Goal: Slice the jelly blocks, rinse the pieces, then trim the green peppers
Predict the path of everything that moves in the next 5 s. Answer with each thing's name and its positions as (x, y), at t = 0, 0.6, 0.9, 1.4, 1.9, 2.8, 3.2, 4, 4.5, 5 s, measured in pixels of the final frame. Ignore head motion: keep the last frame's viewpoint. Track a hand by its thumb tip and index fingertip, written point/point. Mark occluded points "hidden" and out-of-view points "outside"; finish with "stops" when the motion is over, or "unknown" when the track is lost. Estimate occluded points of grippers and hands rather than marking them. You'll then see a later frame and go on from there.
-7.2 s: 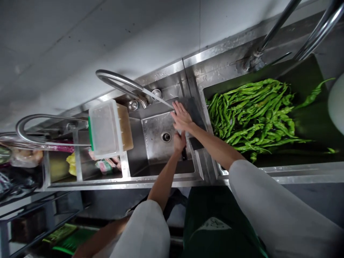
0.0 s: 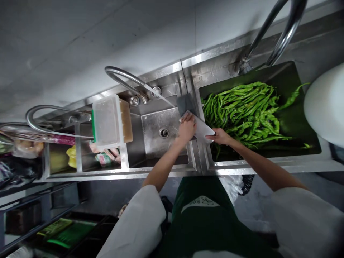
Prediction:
steel cleaver with black handle: (200, 130) (204, 129) (197, 109) (193, 106) (196, 120) (197, 138) (194, 125) (195, 141) (188, 128) (191, 138)
left hand: (196, 125)/(197, 117) (200, 128)/(194, 116) (194, 108)/(190, 95) (190, 101)/(185, 88) (193, 125)/(185, 117) (191, 132)/(188, 121) (190, 129)/(187, 118) (189, 129)/(187, 118) (184, 130)/(178, 119) (186, 136)/(177, 126)
right hand: (206, 138)/(211, 138) (209, 135)/(214, 136) (201, 115)/(205, 116) (198, 108)/(201, 108) (210, 132)/(202, 127) (204, 154)/(207, 139) (201, 150)/(205, 136) (197, 151)/(202, 138) (197, 147)/(198, 133) (201, 153)/(199, 138)

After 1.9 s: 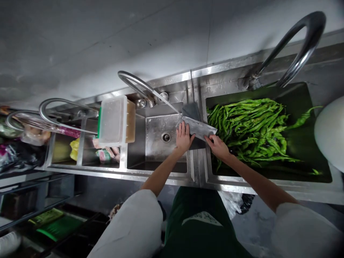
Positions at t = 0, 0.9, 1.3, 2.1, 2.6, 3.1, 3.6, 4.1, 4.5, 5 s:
steel cleaver with black handle: (199, 130) (198, 148) (196, 135) (195, 151) (189, 137) (192, 148) (198, 153) (197, 139) (197, 140) (196, 153)
left hand: (195, 135)/(188, 125) (192, 142)/(191, 130) (192, 139)/(190, 127) (190, 138)/(189, 127) (186, 139)/(181, 127) (186, 145)/(179, 134) (194, 146)/(190, 133) (194, 139)/(191, 127) (194, 143)/(192, 130) (194, 147)/(192, 134)
right hand: (211, 144)/(204, 137) (203, 165)/(207, 151) (200, 161)/(206, 148) (196, 162)/(203, 149) (197, 157)/(199, 143) (200, 164)/(199, 148) (203, 167)/(206, 152) (200, 160)/(206, 147) (200, 165)/(205, 150) (198, 168)/(205, 155)

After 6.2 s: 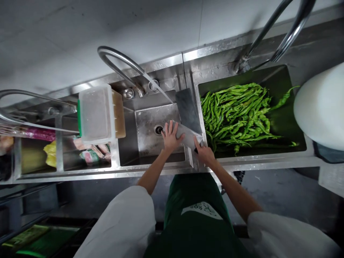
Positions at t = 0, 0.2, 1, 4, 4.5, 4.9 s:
steel cleaver with black handle: (188, 136) (186, 128) (189, 135) hidden hidden (200, 123)

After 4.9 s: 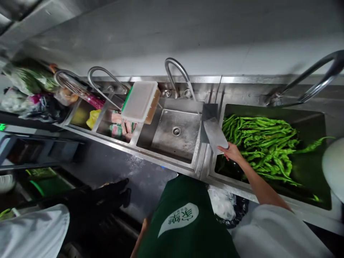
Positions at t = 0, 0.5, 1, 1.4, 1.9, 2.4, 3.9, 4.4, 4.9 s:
steel cleaver with black handle: (216, 135) (213, 135) (218, 132) (218, 134) (215, 126) (215, 125) (217, 146) (219, 136) (216, 124)
right hand: (215, 146)/(221, 148) (215, 143)/(220, 145) (216, 139)/(221, 141) (216, 143)/(221, 147) (214, 133)/(219, 137) (213, 134)/(219, 137) (218, 150)/(222, 152) (219, 146)/(221, 148) unknown

